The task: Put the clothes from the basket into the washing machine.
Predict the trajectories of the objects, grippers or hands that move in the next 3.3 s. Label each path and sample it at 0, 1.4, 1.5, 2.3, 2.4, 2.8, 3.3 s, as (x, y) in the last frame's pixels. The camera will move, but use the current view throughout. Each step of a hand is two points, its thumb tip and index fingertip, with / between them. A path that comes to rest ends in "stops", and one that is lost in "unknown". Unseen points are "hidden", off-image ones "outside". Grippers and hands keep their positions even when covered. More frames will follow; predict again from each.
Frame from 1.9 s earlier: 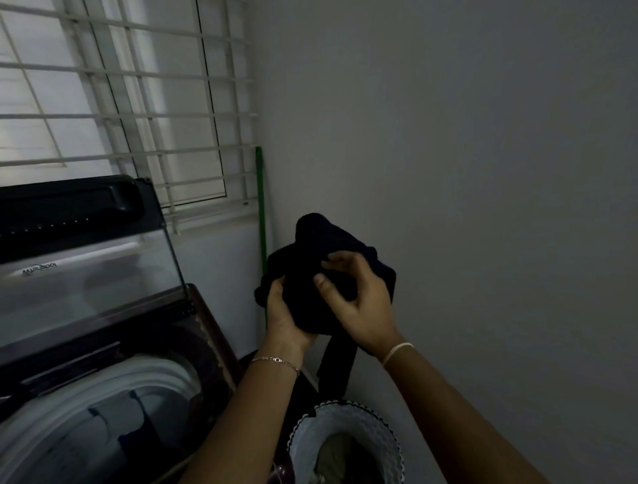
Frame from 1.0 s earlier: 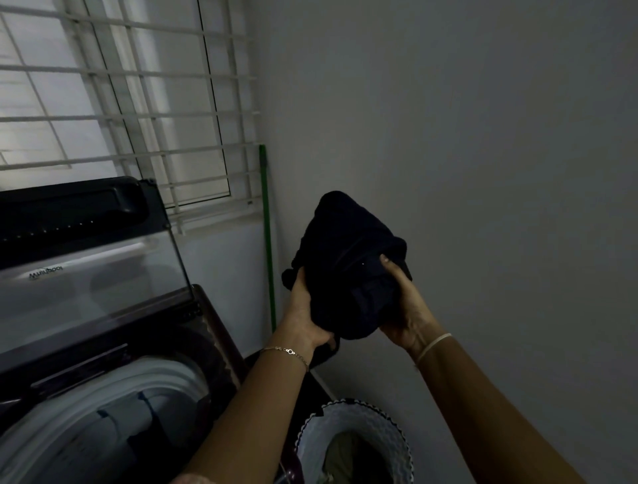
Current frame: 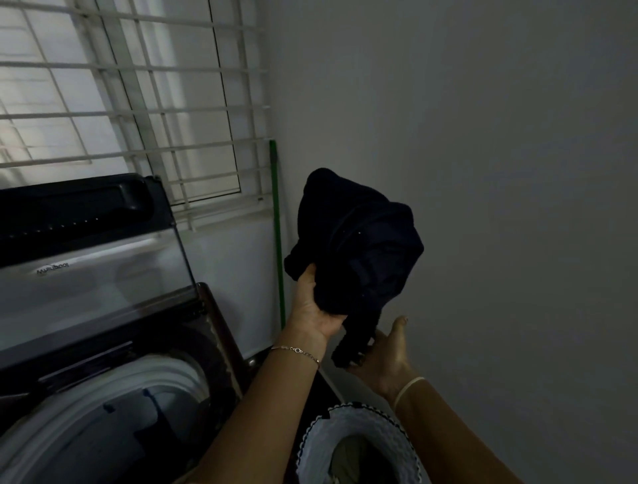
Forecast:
dark navy garment: (356, 247) (149, 354) (122, 371) (109, 469) (116, 469) (109, 478) hidden
left hand: (329, 255)/(348, 250) (122, 375)/(138, 370) (83, 391)/(96, 386) outside outside outside (128, 417)/(140, 408)
right hand: (405, 313)/(360, 324) (197, 328)/(169, 334) (176, 341)/(145, 349) (142, 399)/(137, 414) (143, 408)/(153, 414) (122, 463)/(138, 469) (136, 398)/(127, 408)

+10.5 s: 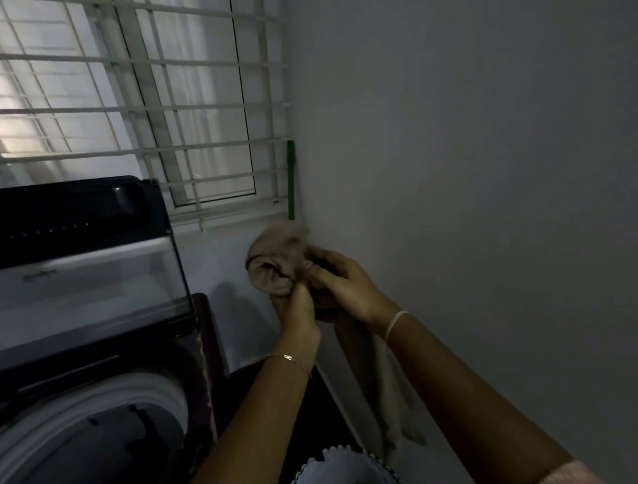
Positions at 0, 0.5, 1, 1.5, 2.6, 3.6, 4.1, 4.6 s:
khaki trousers: (294, 269) (326, 279) (336, 287) (337, 271) (327, 293) (313, 293) (309, 305) (245, 344)
left hand: (312, 270)/(312, 266) (311, 254)/(328, 253) (316, 260)/(321, 273) (298, 272)/(315, 268) (270, 290)/(292, 278) (292, 305)/(311, 297) (275, 295)/(303, 302) (207, 358)/(240, 349)
right hand: (304, 266)/(307, 248) (329, 315)/(364, 277) (347, 304)/(328, 306) (354, 259)/(335, 257) (298, 279)/(309, 254) (344, 273)/(320, 281) (347, 287)/(321, 286) (285, 328)/(258, 327)

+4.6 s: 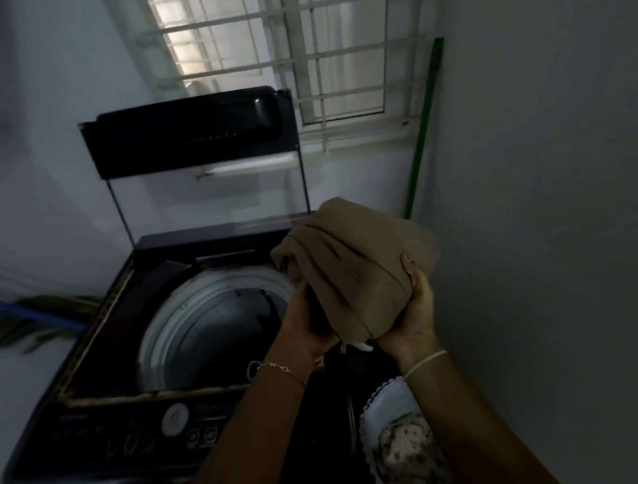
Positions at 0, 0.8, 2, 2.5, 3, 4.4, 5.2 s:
khaki trousers: (356, 264) (226, 291) hidden hidden hidden hidden hidden
pink striped floral garment: (407, 447) (407, 447) (407, 447) (407, 447) (407, 447) (421, 446) (444, 437)
left hand: (320, 268)/(351, 268) (177, 305)/(197, 298) (227, 307)/(234, 311) (267, 275)/(282, 273) (420, 327)/(433, 333) (408, 462)/(403, 457) (436, 417)/(444, 426)
right hand: (400, 258)/(370, 251) (229, 266)/(237, 270) (251, 320)/(257, 317) (298, 269)/(294, 265) (462, 358)/(457, 357) outside (432, 463)/(459, 441)

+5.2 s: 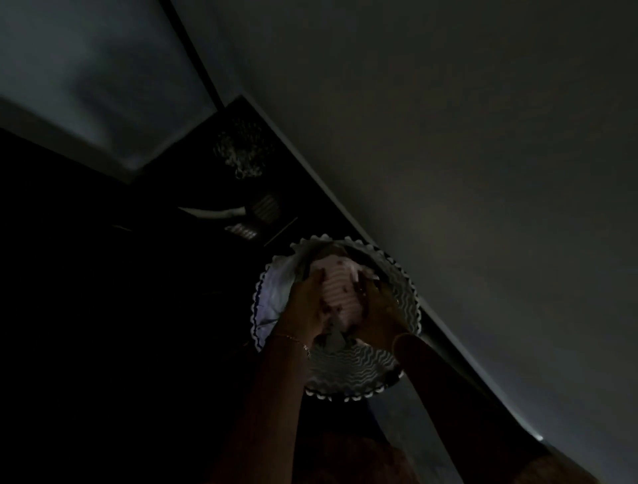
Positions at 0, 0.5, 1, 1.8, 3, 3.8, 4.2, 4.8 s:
pink striped floral garment: (340, 289) (361, 322) hidden hidden hidden hidden hidden hidden
left hand: (323, 275)/(336, 275) (383, 334)/(409, 328) unknown
right hand: (336, 328)/(358, 275) (332, 346)/(381, 270) (316, 349)/(308, 296) unknown

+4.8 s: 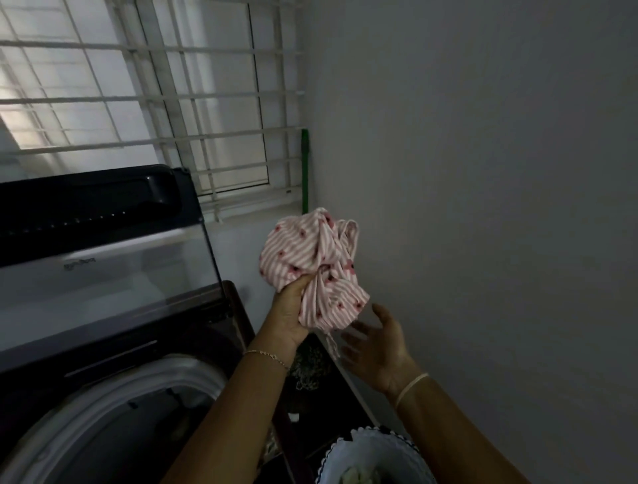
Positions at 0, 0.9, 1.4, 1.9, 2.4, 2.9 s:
pink striped floral garment: (316, 267) (122, 378) (126, 450) outside outside hidden
left hand: (320, 271)/(332, 267) (154, 379)/(159, 364) (107, 402)/(132, 408) (116, 443)/(132, 458) (123, 433)/(138, 441) (259, 342)/(268, 344)
right hand: (368, 305)/(341, 315) (148, 324)/(131, 331) (148, 432)/(149, 411) (141, 481)/(151, 462) (146, 427)/(144, 430) (282, 342)/(273, 340)

